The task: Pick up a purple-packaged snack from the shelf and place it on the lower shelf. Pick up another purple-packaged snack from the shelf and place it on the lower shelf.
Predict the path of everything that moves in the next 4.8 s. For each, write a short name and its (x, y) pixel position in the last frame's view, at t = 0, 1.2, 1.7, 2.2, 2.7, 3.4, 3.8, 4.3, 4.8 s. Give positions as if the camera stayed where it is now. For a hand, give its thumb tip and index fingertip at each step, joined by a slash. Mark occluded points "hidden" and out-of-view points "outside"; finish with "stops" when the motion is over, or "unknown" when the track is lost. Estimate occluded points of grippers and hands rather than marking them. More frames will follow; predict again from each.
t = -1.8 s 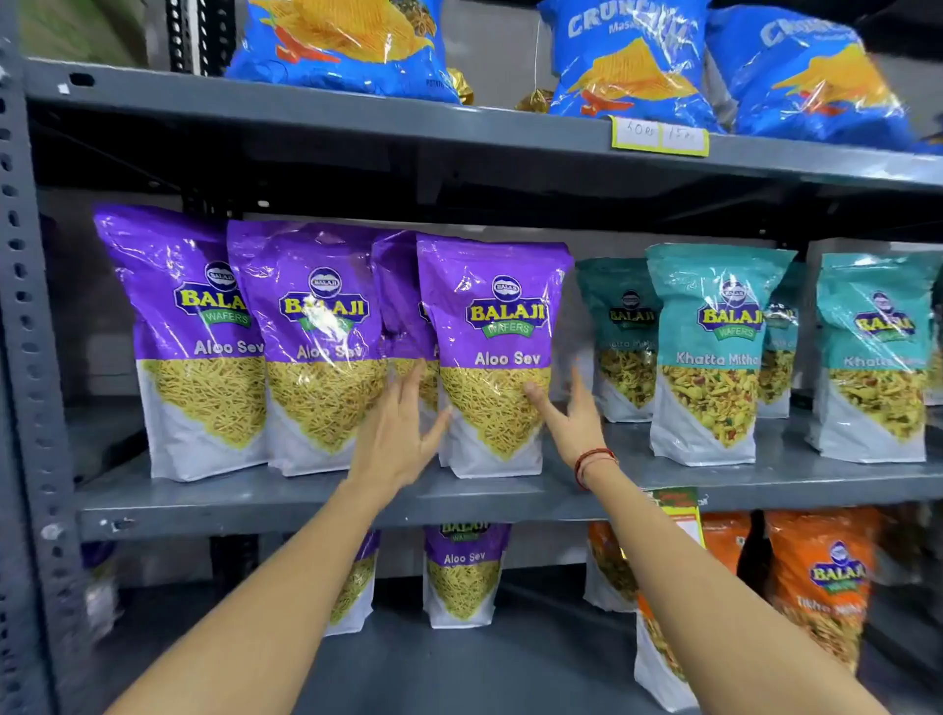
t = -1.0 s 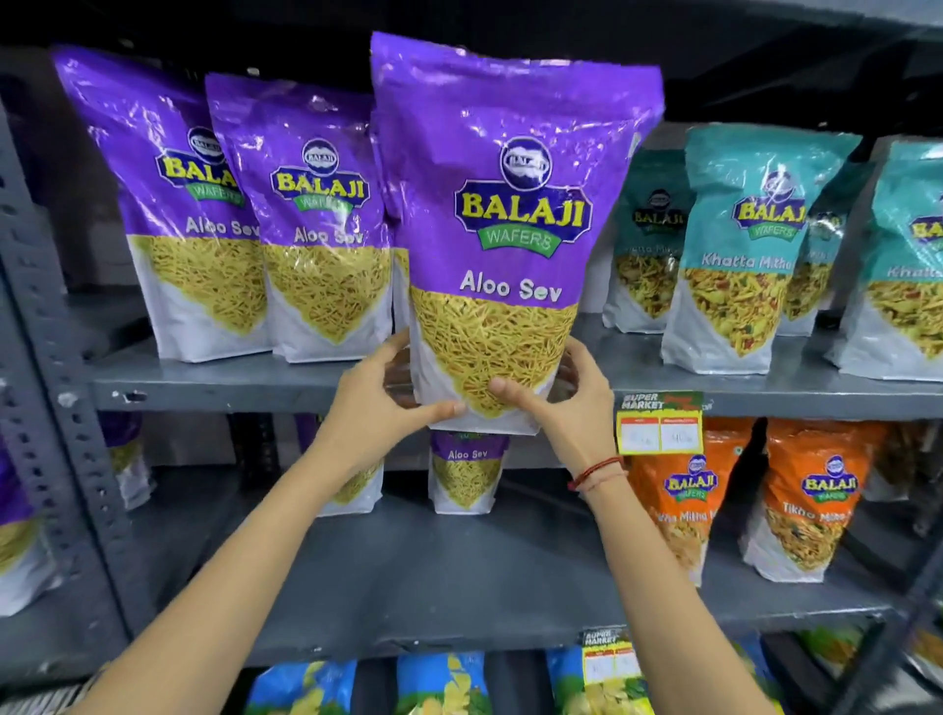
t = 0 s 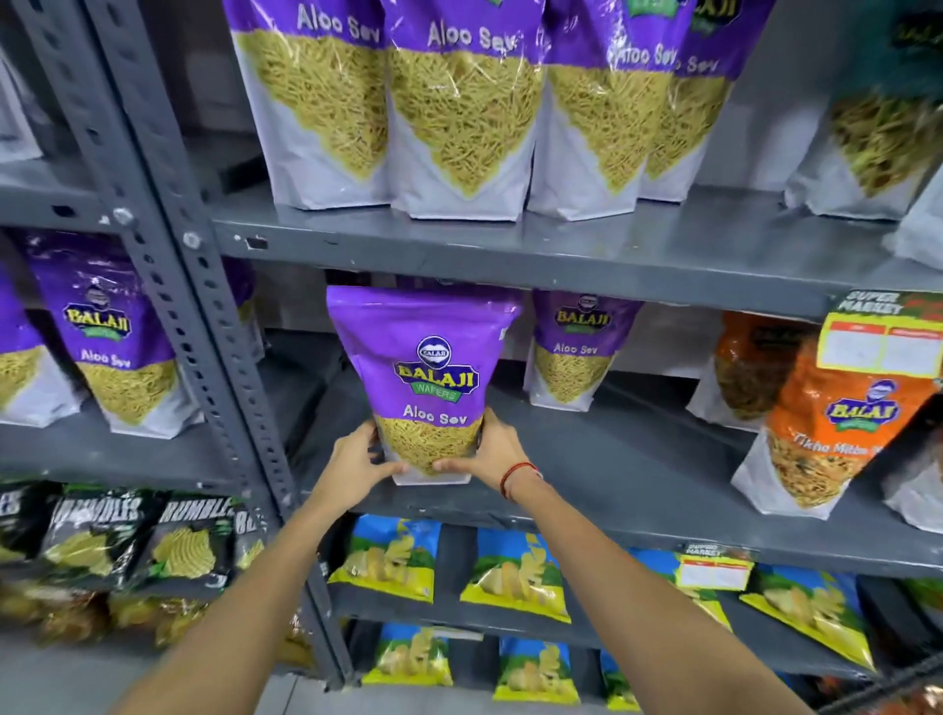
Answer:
purple Aloo Sev snack pouch: (463, 81) (463, 81) (455, 28) (432, 8) (452, 89) (545, 389) (598, 397) (595, 415) (595, 415)
left hand: (405, 471)/(395, 430) (367, 182)/(367, 159) (446, 196)/(406, 158) (421, 222)/(364, 159) (457, 349)/(398, 249) (522, 505)/(496, 440) (570, 477)/(546, 426) (562, 468)/(533, 426) (616, 172)/(603, 117)
right hand: (428, 466)/(465, 421) (476, 203)/(498, 181) (471, 170)/(513, 172) (452, 181)/(501, 165) (495, 316)/(570, 242) (550, 494)/(595, 458) (591, 471)/(629, 444) (612, 469)/(652, 447) (715, 184)/(730, 176)

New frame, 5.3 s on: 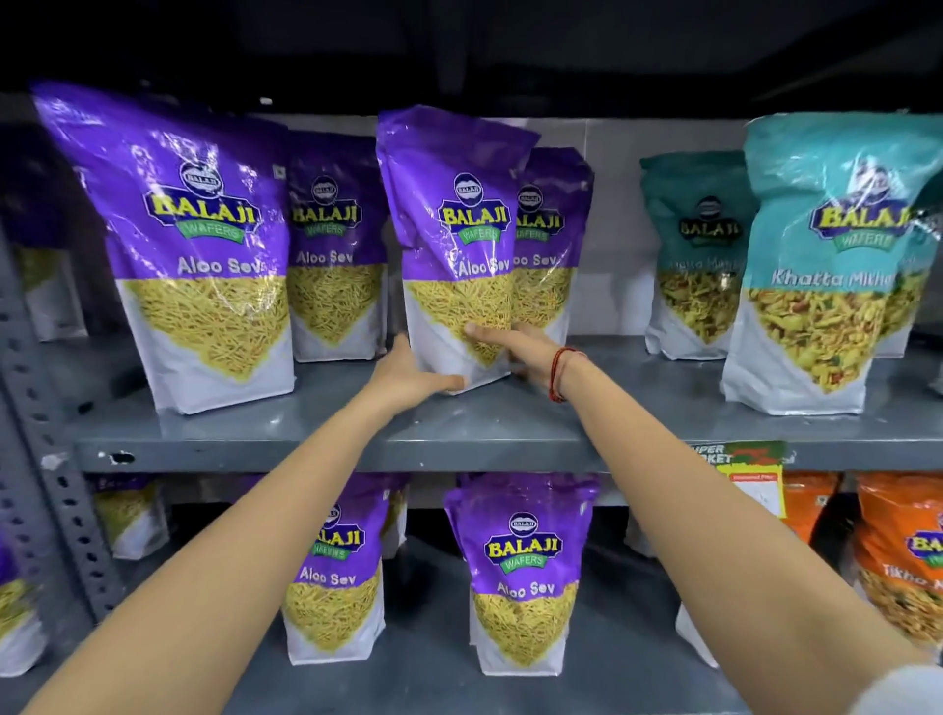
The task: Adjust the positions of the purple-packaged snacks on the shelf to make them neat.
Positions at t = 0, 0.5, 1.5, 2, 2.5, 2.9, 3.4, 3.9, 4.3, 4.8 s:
purple Aloo Sev snack pouch: (460, 251) (481, 234) (543, 256) (541, 257) (547, 256) (565, 270) stops
purple Aloo Sev snack pouch: (189, 251) (189, 251) (189, 251) (189, 251) (189, 251) (189, 251) (211, 252) (262, 255) (283, 260) (289, 259)
left hand: (469, 381)/(418, 339) (486, 373)/(456, 332) (496, 407)/(503, 373) (499, 411)/(501, 373) (481, 395)/(463, 349) (223, 315)/(188, 291) (223, 384)/(178, 341) (242, 400)/(245, 340) (244, 403)/(254, 351) (252, 411)/(261, 352)
right hand: (463, 334)/(475, 329) (506, 328)/(532, 316) (560, 393)/(572, 361) (564, 416)/(577, 366) (565, 374)/(597, 333) (349, 294)/(367, 286) (225, 367)/(252, 341) (240, 365)/(308, 327) (286, 402)/(328, 354) (293, 399)/(334, 372)

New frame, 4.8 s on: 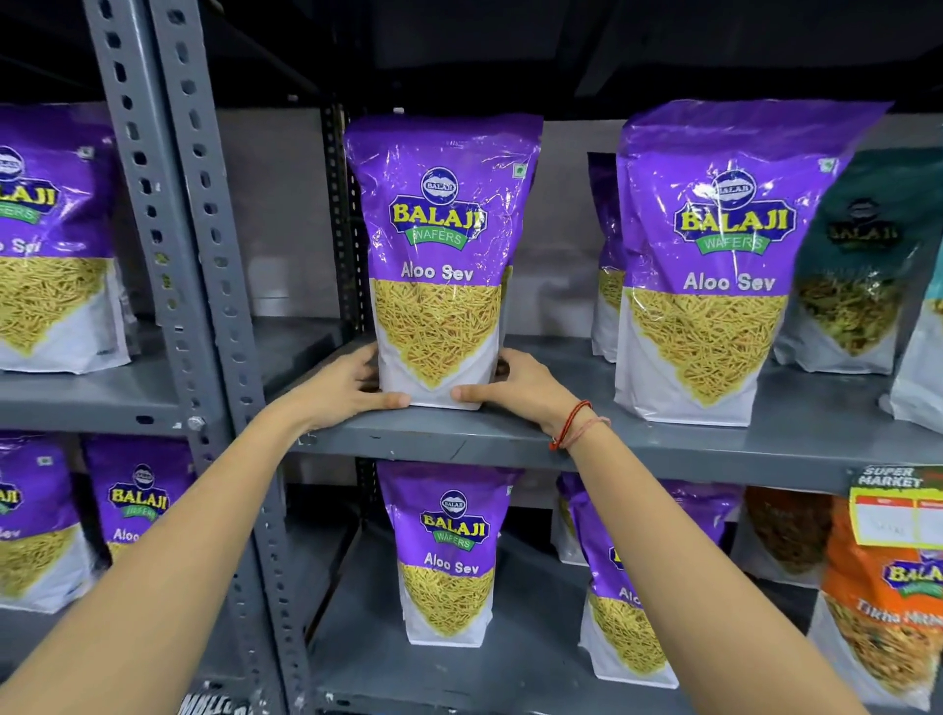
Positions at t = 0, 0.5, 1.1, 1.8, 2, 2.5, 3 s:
purple Aloo Sev snack pouch: (626, 593) (626, 593) (626, 593) (626, 593) (626, 593) (626, 593) (639, 568)
purple Aloo Sev snack pouch: (441, 261) (442, 259) (443, 308) stops
left hand: (407, 403)/(408, 348) (414, 398)/(403, 348) (407, 589)/(381, 543) (415, 628)/(403, 585) (416, 627)/(403, 587) (531, 681)/(524, 661) (612, 651)/(587, 592)
right hand: (448, 394)/(473, 370) (458, 379)/(496, 347) (480, 592)/(505, 554) (452, 626)/(482, 575) (451, 623)/(482, 576) (642, 673)/(666, 667) (644, 666)/(663, 619)

